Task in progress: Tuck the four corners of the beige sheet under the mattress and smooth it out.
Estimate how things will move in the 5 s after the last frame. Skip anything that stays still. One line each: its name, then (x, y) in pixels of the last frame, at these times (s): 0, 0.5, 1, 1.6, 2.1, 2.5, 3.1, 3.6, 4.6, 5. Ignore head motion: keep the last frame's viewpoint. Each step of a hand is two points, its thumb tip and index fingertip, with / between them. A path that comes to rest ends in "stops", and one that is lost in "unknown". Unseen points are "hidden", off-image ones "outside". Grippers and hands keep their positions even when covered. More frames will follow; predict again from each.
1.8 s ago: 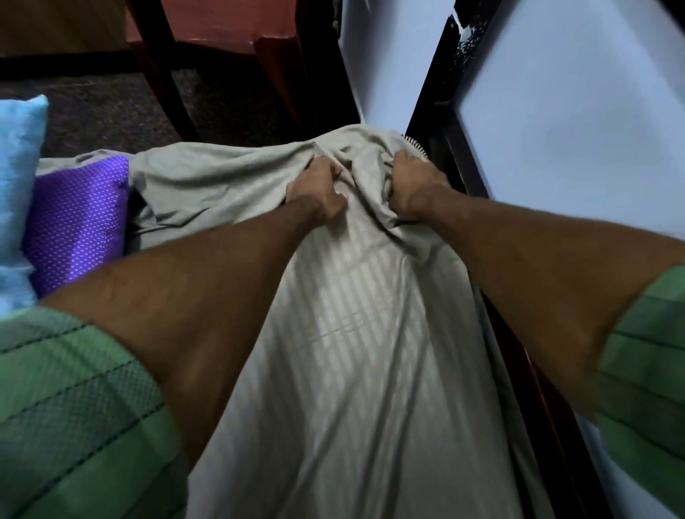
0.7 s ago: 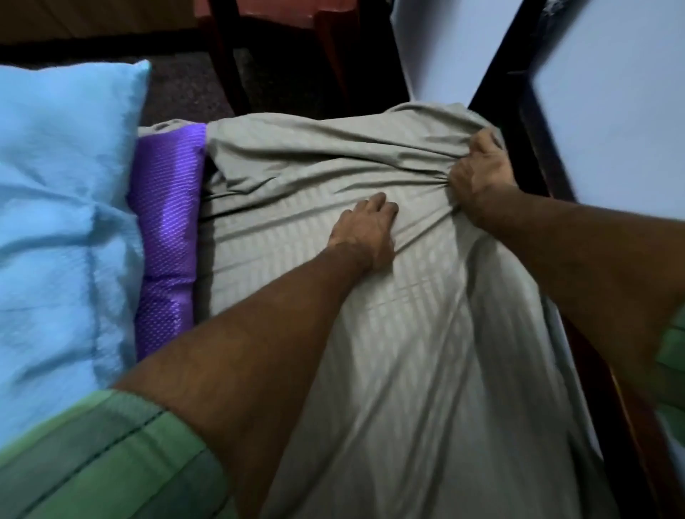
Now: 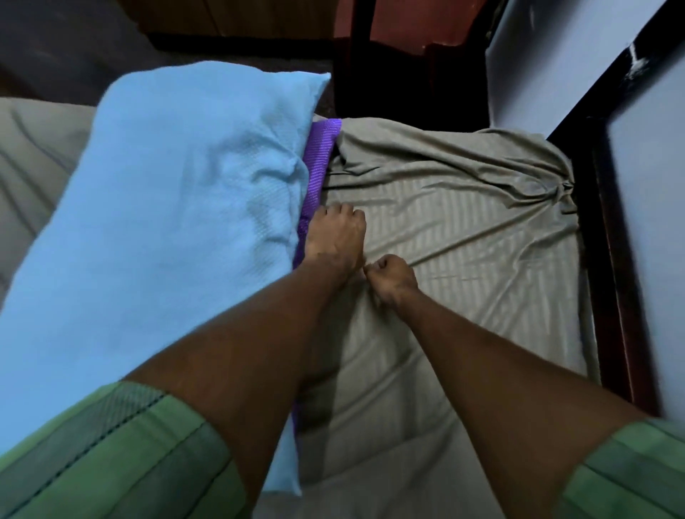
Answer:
beige striped sheet: (449, 257) (449, 257) (449, 257) (449, 257) (449, 257) (449, 257) (449, 257) (449, 257) (449, 257) (434, 355)
light blue pillow: (171, 235) (194, 272) (199, 271) (156, 284) outside outside outside outside hidden hidden
purple dotted pillow: (315, 177) (306, 149) hidden hidden hidden hidden outside outside hidden hidden
left hand: (353, 238)/(352, 214) (166, 186)/(123, 169) (142, 244)/(106, 257) (77, 255)/(109, 270) outside outside outside (55, 325)/(75, 311) (492, 483)/(501, 482) outside
right hand: (365, 265)/(370, 279) (220, 205)/(284, 225) (233, 257)/(304, 268) (208, 255)/(245, 264) outside/(22, 271) outside outside (114, 316)/(135, 323) (514, 500)/(531, 495) outside

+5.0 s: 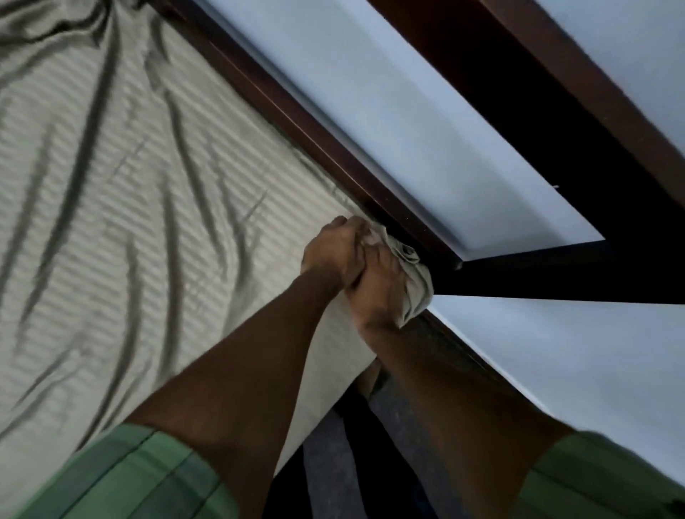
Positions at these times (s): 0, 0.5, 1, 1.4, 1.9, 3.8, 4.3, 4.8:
beige striped sheet: (161, 235) (198, 248) (223, 254) (228, 261) (250, 238) (283, 229) (255, 268) (240, 295)
left hand: (363, 238)/(366, 229) (401, 252)/(397, 243) (409, 266)/(423, 256) (399, 297)/(403, 293) (417, 308)/(434, 297) (409, 313)/(411, 304) (426, 358)/(434, 348) unknown
right hand: (354, 265)/(364, 247) (416, 290)/(426, 272) (434, 294)/(430, 298) (416, 314)/(411, 312) (419, 299)/(402, 290) (392, 301)/(384, 300) (411, 324)/(414, 324) unknown

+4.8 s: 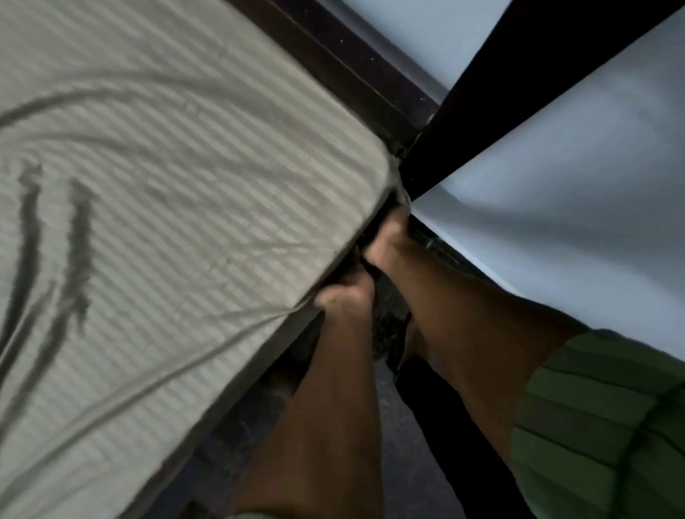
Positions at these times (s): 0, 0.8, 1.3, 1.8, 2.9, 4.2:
beige striped sheet: (149, 198) (148, 252) (153, 298) (151, 332) (151, 332) (42, 150)

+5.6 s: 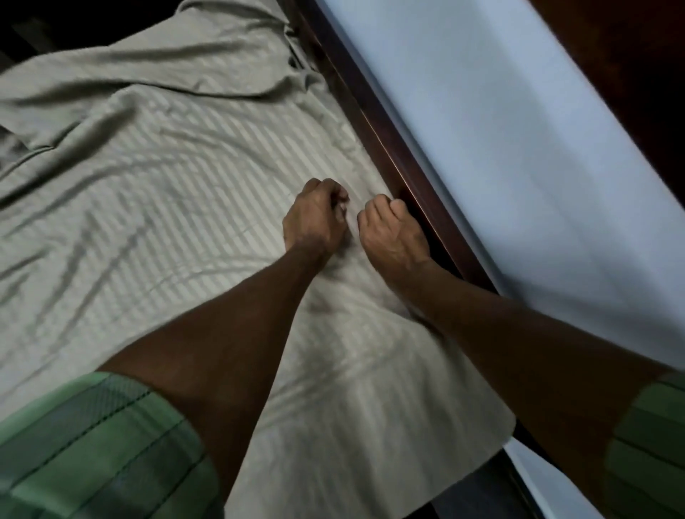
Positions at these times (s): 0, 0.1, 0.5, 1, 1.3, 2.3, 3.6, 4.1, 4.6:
beige striped sheet: (203, 225) (203, 223) (200, 208) (200, 190) (195, 152) (270, 197) (253, 200) (223, 214) (222, 223)
left hand: (338, 200)/(343, 195) (336, 194)/(341, 187) (321, 179)/(319, 167) (301, 107)/(289, 96) (272, 84)/(265, 83) (253, 24)/(249, 14) (205, 87)/(197, 53) (141, 115)/(127, 109) (155, 144)/(129, 101)
right hand: (377, 228)/(381, 231) (376, 218)/(377, 224) (368, 214)/(370, 216) (329, 138)/(324, 116) (313, 99)/(307, 109) (273, 100)/(282, 34) (253, 73)/(261, 23) (217, 133)/(207, 101) (193, 124)/(195, 91)

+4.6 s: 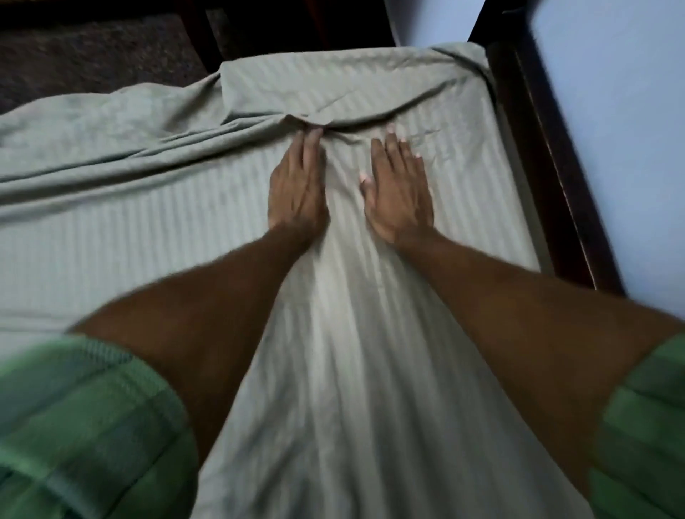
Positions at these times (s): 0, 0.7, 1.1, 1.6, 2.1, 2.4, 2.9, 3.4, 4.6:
beige striped sheet: (332, 268) (227, 347) (164, 486) outside outside outside outside outside outside
left hand: (315, 184)/(310, 137) (283, 402)/(273, 368) outside outside outside outside outside outside outside
right hand: (364, 179)/(377, 145) (319, 450)/(331, 402) outside outside outside outside outside outside outside

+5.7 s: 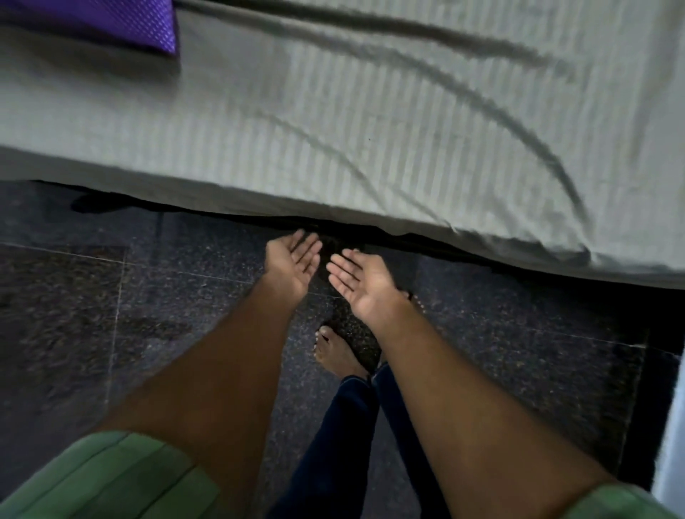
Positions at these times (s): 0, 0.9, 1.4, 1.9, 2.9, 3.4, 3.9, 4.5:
beige striped sheet: (353, 118) (248, 128) (225, 120) (208, 120) (105, 100) (94, 103) (37, 87) outside
left hand: (292, 240)/(307, 231) (210, 195)/(214, 200) (147, 184)/(182, 181) (130, 204)/(161, 211) (57, 172)/(79, 177) (46, 187)/(58, 188) outside/(12, 119) outside
right hand: (351, 256)/(339, 253) (274, 212)/(263, 211) (279, 199)/(274, 199) (276, 229)/(261, 228) (103, 180)/(98, 180) (118, 187)/(129, 189) (100, 169)/(103, 157) outside

